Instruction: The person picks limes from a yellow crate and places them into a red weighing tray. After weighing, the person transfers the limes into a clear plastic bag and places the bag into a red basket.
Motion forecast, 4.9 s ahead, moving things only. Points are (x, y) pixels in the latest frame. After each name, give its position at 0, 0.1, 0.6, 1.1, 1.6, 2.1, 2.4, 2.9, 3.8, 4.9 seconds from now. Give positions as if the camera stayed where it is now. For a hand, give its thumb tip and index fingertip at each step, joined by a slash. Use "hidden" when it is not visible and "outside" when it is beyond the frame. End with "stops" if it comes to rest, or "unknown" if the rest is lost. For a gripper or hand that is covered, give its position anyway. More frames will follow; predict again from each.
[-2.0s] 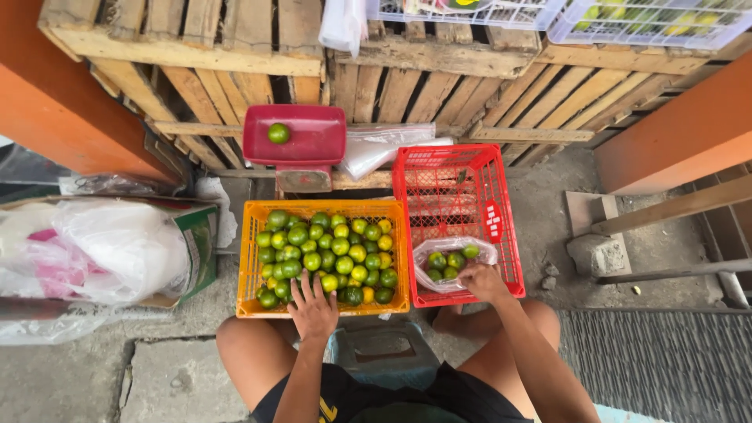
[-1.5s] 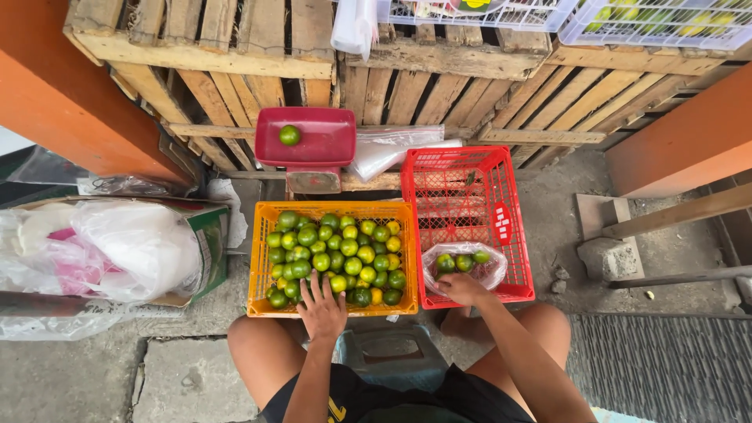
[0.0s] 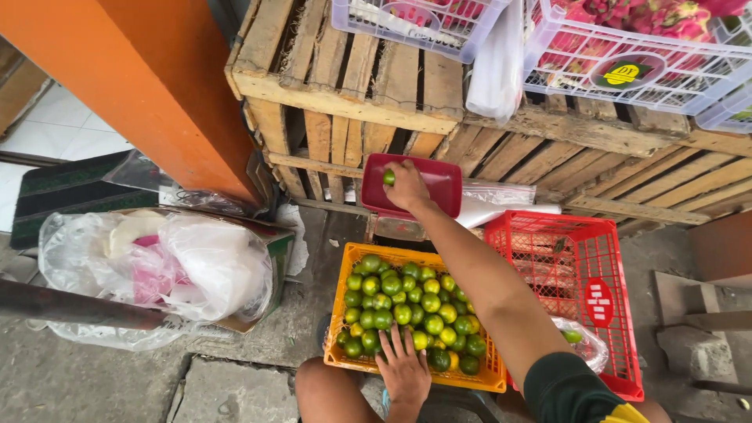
green lime: (389, 177) (405, 176) (569, 304) (566, 348) hidden hidden hidden hidden hidden hidden
clear plastic bag of limes: (576, 344) (576, 344) (576, 344) (576, 344) (588, 361) (586, 362) (595, 364) (600, 377) (609, 377) (611, 380)
right hand: (385, 188)/(384, 168) (394, 189)/(399, 168) (556, 302)/(558, 297) (564, 358)/(563, 339) (581, 368)/(575, 363) (555, 359)/(547, 360) (554, 365)/(552, 362) (558, 366)/(555, 364) stops

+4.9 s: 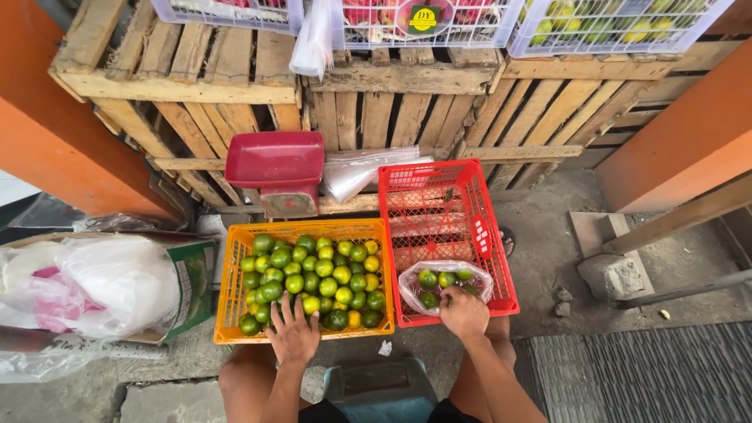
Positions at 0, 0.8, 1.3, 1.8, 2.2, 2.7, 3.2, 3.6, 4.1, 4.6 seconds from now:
left hand: (316, 312)/(298, 296) (421, 298)/(413, 283) (422, 300)/(418, 280) (410, 301)/(414, 285) (415, 295)/(409, 270) (421, 283)/(417, 260) (413, 282)/(409, 274) (407, 282)/(401, 270) (432, 293)/(422, 287) (407, 278)/(400, 262)
right hand: (447, 300)/(442, 298) (446, 302)/(445, 301) (445, 302)/(445, 302) (445, 303)/(443, 300) (470, 291)/(474, 271) (473, 280)/(476, 274) (501, 284)/(496, 269) (498, 278)/(501, 271) (476, 296)/(473, 283) (482, 286)/(489, 285)

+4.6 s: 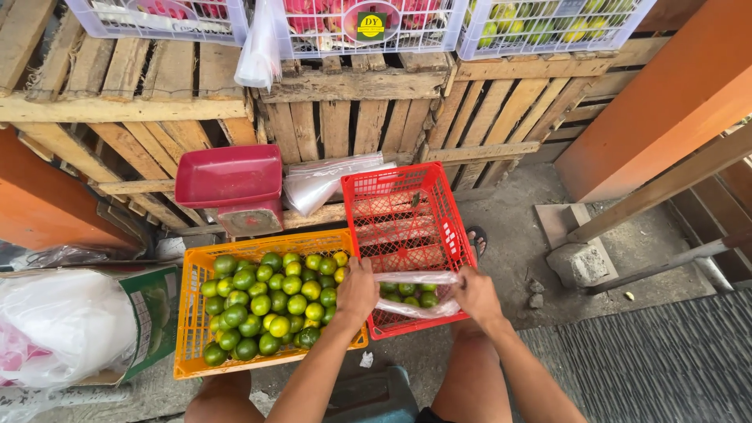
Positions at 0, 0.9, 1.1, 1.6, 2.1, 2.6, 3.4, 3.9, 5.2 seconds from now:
clear plastic bag of limes: (415, 294) (415, 288) (422, 286) (419, 288) (423, 284) (421, 287) (423, 285) (428, 279) (435, 280)
left hand: (377, 286)/(369, 270) (374, 281)/(364, 277) (386, 279)/(379, 275) (379, 284)/(375, 277) (386, 282)/(382, 273) (365, 278)/(363, 274) (376, 277)/(370, 275) (388, 275)/(389, 269) (382, 274)/(381, 265)
right hand: (453, 286)/(460, 284) (467, 271)/(472, 270) (472, 265)/(474, 258) (463, 285)/(464, 280) (471, 268)/(477, 270) (481, 274)/(486, 271) (481, 276)/(481, 263) (470, 268)/(468, 262) (491, 268)/(493, 263)

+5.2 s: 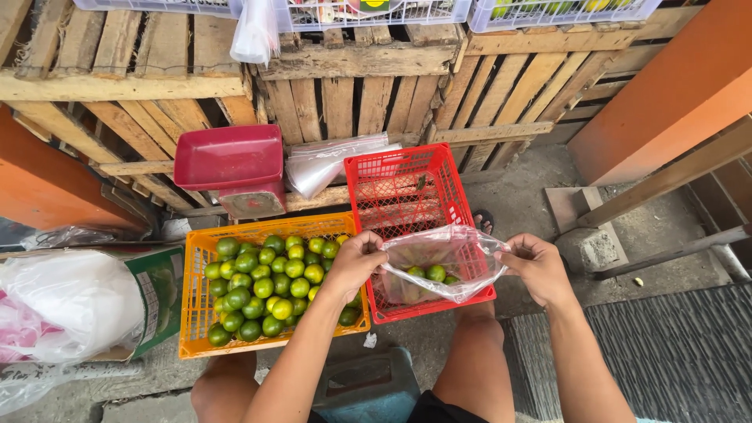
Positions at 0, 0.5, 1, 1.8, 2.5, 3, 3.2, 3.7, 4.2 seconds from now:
clear plastic bag of limes: (439, 267) (433, 272) (436, 272) (428, 273) (426, 262) (433, 266) (437, 266) (425, 277) (434, 282)
left hand: (385, 260)/(384, 251) (383, 253)/(378, 247) (385, 254)/(380, 242) (355, 241)/(353, 238) (371, 247)/(374, 244) (396, 250)/(383, 240) (382, 264)/(384, 254) (349, 260)/(354, 258) (375, 260)/(389, 253)
right hand: (498, 256)/(500, 250) (510, 249)/(508, 243) (512, 258)/(510, 236) (515, 257)/(511, 246) (499, 251)/(495, 245) (501, 247)/(496, 238) (515, 250)/(510, 244) (523, 254)/(517, 248) (509, 262)/(513, 253)

